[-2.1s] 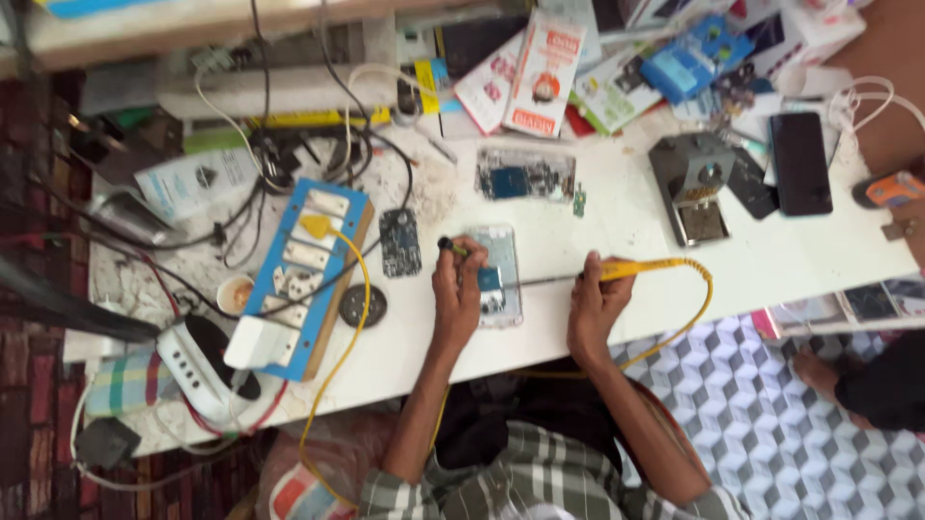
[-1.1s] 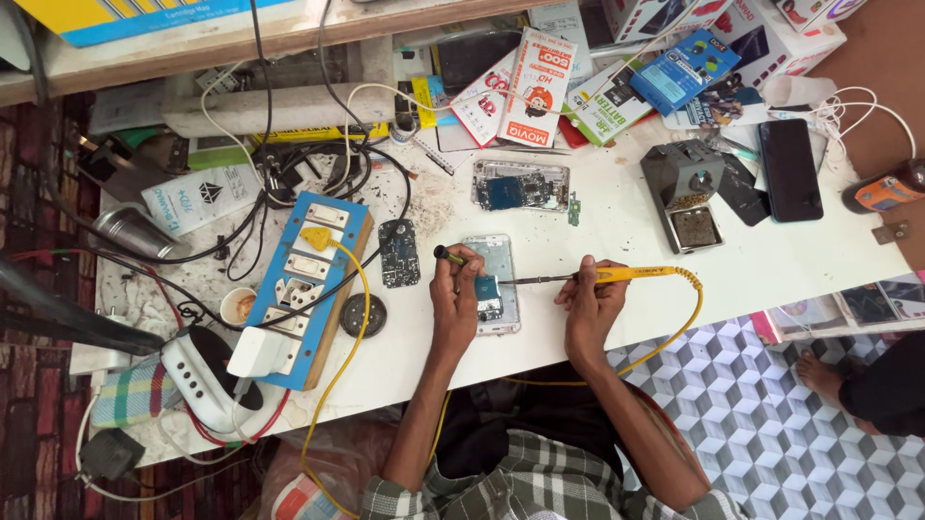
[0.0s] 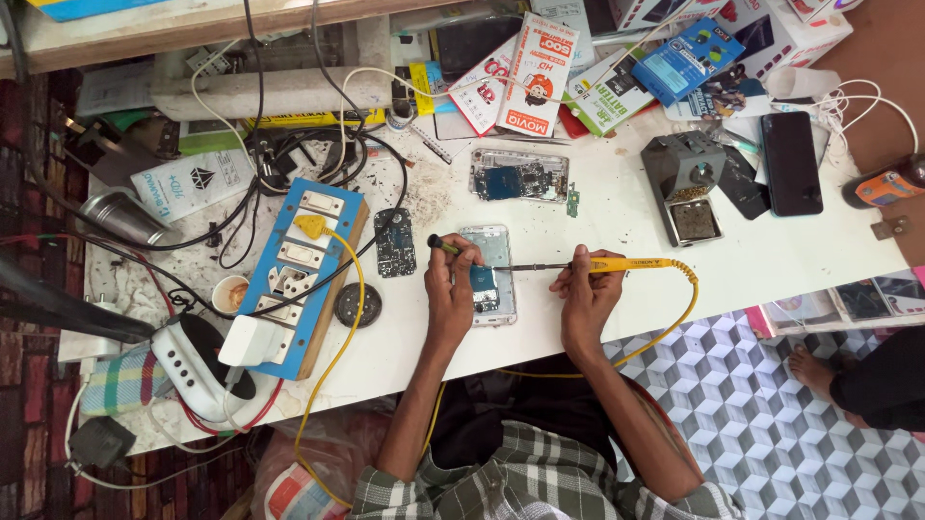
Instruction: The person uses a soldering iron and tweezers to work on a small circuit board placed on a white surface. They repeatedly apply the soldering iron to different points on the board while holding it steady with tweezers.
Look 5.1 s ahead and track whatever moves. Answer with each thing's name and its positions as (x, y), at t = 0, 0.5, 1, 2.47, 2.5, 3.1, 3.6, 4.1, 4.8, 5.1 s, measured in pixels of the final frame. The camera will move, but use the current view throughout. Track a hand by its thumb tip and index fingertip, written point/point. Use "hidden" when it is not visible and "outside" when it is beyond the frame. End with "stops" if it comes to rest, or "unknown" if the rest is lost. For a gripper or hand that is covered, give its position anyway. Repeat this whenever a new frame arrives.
green and black screwdriver-like tool: (448, 247) (439, 250) (433, 254) (439, 254) (440, 253) (439, 252) (433, 256) (428, 249) (433, 254) (430, 247)
left hand: (471, 248)/(473, 250) (456, 249)/(459, 243) (451, 250)/(451, 244) (457, 251)/(458, 246) (457, 250)/(457, 246) (457, 250)/(458, 245) (444, 250)/(446, 239) (427, 246)/(441, 240) (435, 247)/(452, 248) (433, 241)/(449, 243)
right hand: (583, 249)/(585, 257) (589, 251)/(591, 257) (590, 253)/(592, 261) (581, 254)/(585, 262) (581, 254)/(586, 262) (580, 254)/(585, 263) (580, 253)/(587, 262) (602, 251)/(601, 257) (590, 246)/(591, 253) (593, 246)/(592, 251)

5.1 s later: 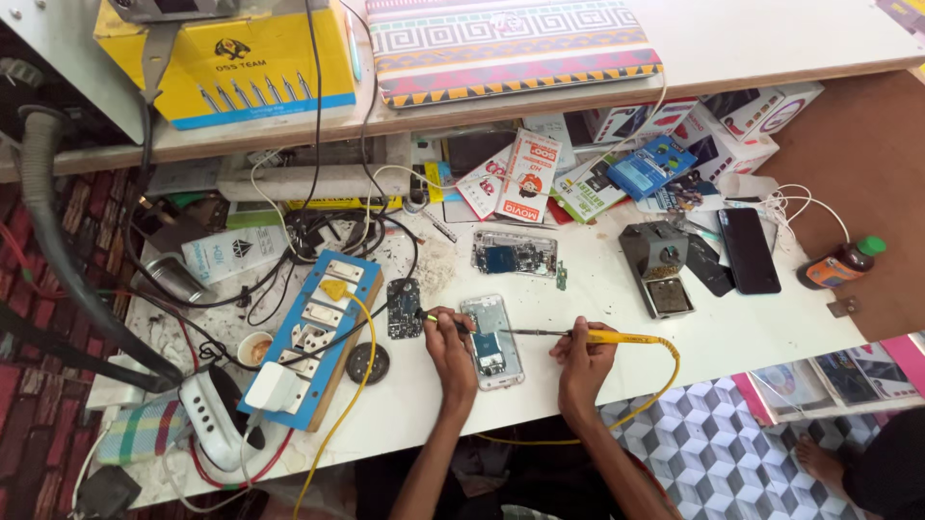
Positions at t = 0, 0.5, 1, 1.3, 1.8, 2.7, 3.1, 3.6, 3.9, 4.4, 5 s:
left hand: (443, 315)/(456, 318) (440, 304)/(451, 304) (443, 303)/(451, 302) (441, 304)/(449, 301) (439, 305)/(449, 304) (428, 306)/(437, 305) (431, 308)/(437, 306) (439, 312)/(442, 309) (442, 312)/(445, 309) stops
right hand: (583, 322)/(582, 327) (588, 319)/(587, 323) (584, 314)/(581, 321) (581, 315)/(583, 324) (570, 319)/(574, 326) (569, 319)/(574, 327) (568, 319)/(573, 327) (567, 319)/(574, 325) (563, 325)/(570, 330) stops

